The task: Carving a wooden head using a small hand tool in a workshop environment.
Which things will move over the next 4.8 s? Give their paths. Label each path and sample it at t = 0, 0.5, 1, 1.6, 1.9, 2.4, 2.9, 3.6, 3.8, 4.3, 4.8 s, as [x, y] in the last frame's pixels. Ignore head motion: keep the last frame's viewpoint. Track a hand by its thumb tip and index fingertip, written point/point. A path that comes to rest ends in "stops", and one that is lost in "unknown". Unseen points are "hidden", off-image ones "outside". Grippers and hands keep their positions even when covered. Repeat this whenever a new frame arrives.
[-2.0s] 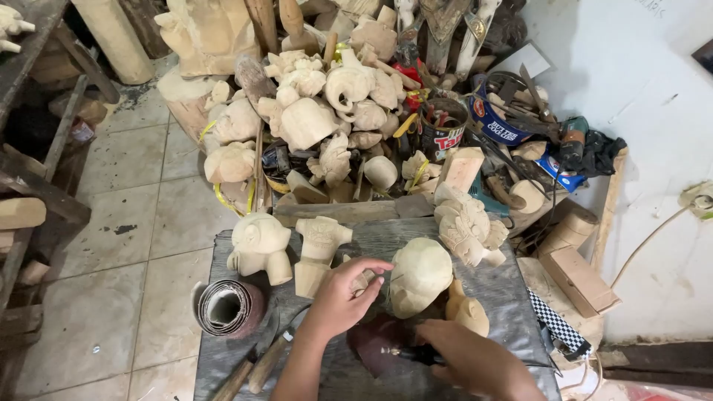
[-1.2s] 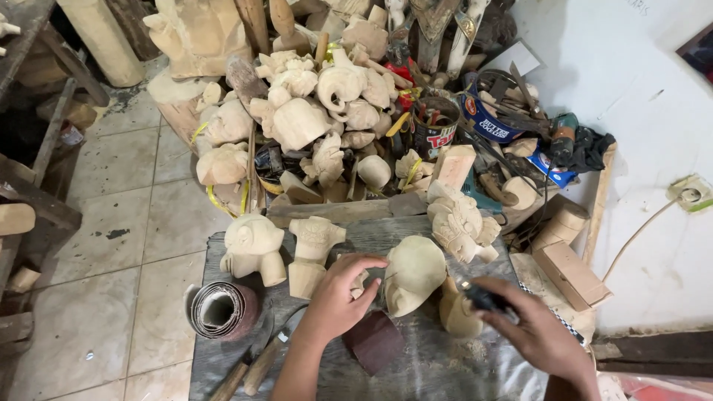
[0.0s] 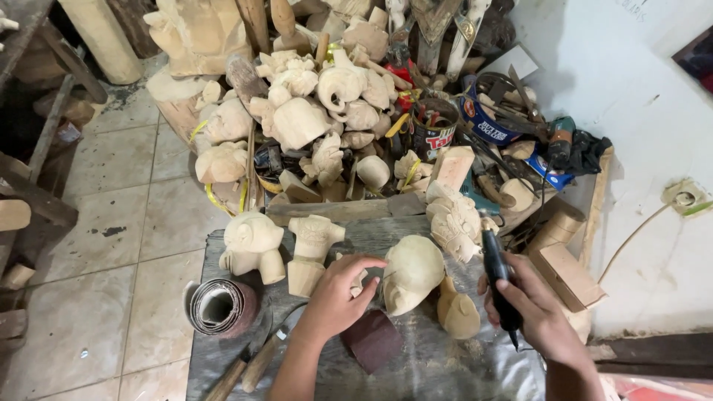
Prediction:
black rotary carving tool: [500, 281] [463, 279] [450, 278] [451, 280] [451, 280] [451, 278] [450, 280] [456, 280] [456, 279] [448, 282] [448, 285]
round pale wooden head: [413, 273] [413, 273] [413, 273] [413, 273] [413, 273] [413, 273] [412, 271] [412, 270] [403, 265] [388, 258] [388, 259]
left hand: [378, 282]/[386, 266] [377, 281]/[386, 267] [377, 282]/[385, 267] [377, 282]/[385, 267] [377, 283]/[385, 268] [400, 297]/[393, 253] [431, 306]/[405, 247] [428, 305]/[392, 246] [419, 297]/[379, 241] [404, 290]/[362, 235] [404, 292]/[364, 236]
right hand: [501, 282]/[489, 257] [469, 300]/[455, 269] [461, 287]/[447, 259] [464, 311]/[447, 253] [464, 308]/[448, 253] [463, 305]/[451, 253] [459, 303]/[447, 255] [463, 288]/[451, 259] [463, 292]/[456, 261] [452, 301]/[445, 269] [448, 300]/[441, 269]

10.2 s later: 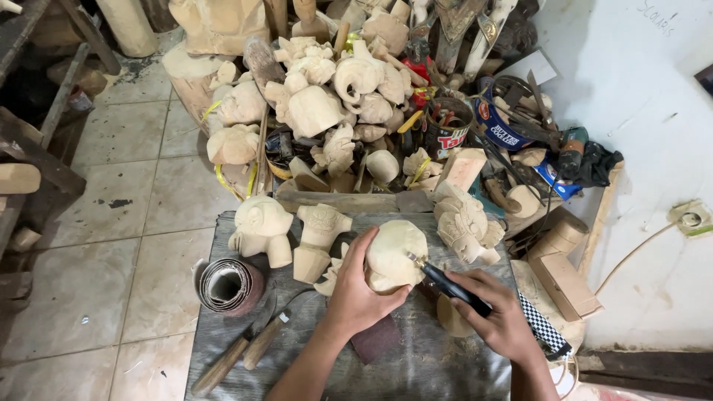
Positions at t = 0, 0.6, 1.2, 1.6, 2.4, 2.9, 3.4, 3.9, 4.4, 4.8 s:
black rotary carving tool: [453, 288] [451, 289] [455, 287] [456, 285] [458, 277] [459, 273] [461, 271] [458, 274] [451, 288] [454, 291]
right hand: [454, 303]/[446, 272] [454, 304]/[445, 274] [454, 301]/[450, 269] [456, 300]/[451, 268] [459, 293]/[454, 261] [458, 289]/[454, 255] [463, 286]/[457, 254] [462, 290]/[452, 256] [458, 307]/[446, 275] [462, 308]/[448, 276]

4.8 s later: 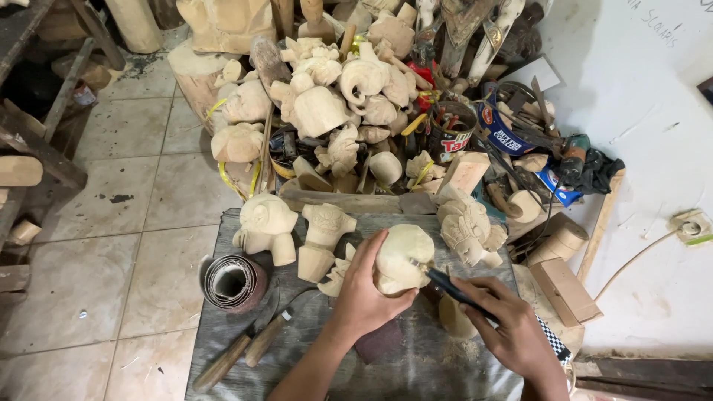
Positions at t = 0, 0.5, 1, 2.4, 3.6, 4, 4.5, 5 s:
black rotary carving tool: [458, 293] [455, 302] [451, 300] [448, 304] [459, 297] [458, 301] [459, 302] [454, 308]
right hand: [465, 310]/[452, 277] [462, 318]/[449, 284] [459, 319]/[445, 286] [456, 321]/[440, 287] [464, 313]/[451, 280] [464, 317]/[449, 284] [466, 318]/[450, 284] [461, 321]/[445, 291]

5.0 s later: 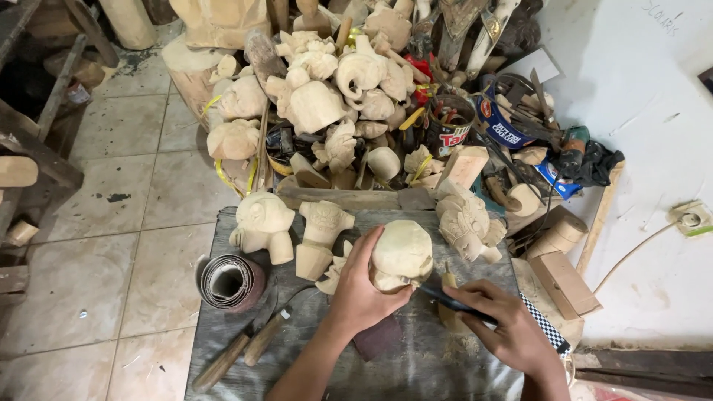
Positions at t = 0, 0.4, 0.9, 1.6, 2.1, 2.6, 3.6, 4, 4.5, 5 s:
black rotary carving tool: [453, 304] [459, 295] [453, 303] [461, 294] [453, 299] [456, 297] [459, 292] [460, 291] [456, 298] [451, 302]
right hand: [460, 317]/[444, 287] [465, 310]/[452, 279] [458, 315]/[443, 287] [464, 309]/[455, 276] [459, 313]/[448, 281] [460, 312]/[449, 278] [461, 308]/[453, 275] [464, 307]/[454, 276] [460, 312]/[448, 281] [456, 317]/[443, 287]

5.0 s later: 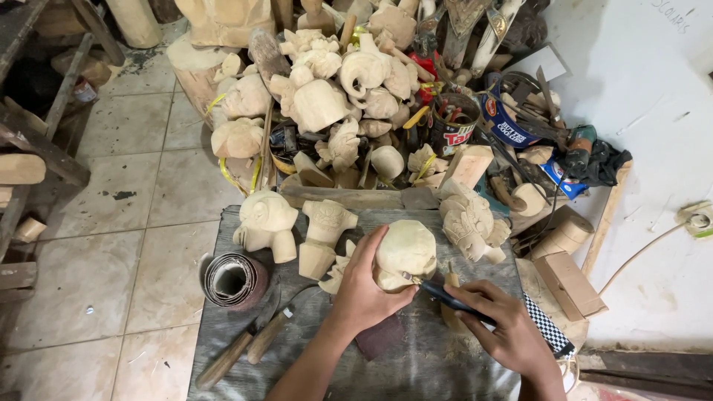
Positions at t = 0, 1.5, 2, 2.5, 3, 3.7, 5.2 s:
black rotary carving tool: [453, 302] [466, 302] [469, 301] [469, 299] [469, 299] [469, 299] [447, 286]
round pale wooden head: [404, 255] [403, 254] [403, 254] [404, 254] [403, 254] [404, 254] [389, 240]
left hand: [415, 290]/[385, 228] [415, 288]/[383, 226] [414, 288]/[383, 226] [414, 287]/[384, 226] [413, 287]/[383, 225] [415, 288]/[384, 226] [401, 268]/[363, 215]
right hand: [459, 317]/[445, 287] [471, 316]/[459, 286] [475, 315]/[463, 286] [474, 314]/[463, 284] [473, 315]/[463, 285] [473, 314]/[463, 283] [450, 296]/[442, 269]

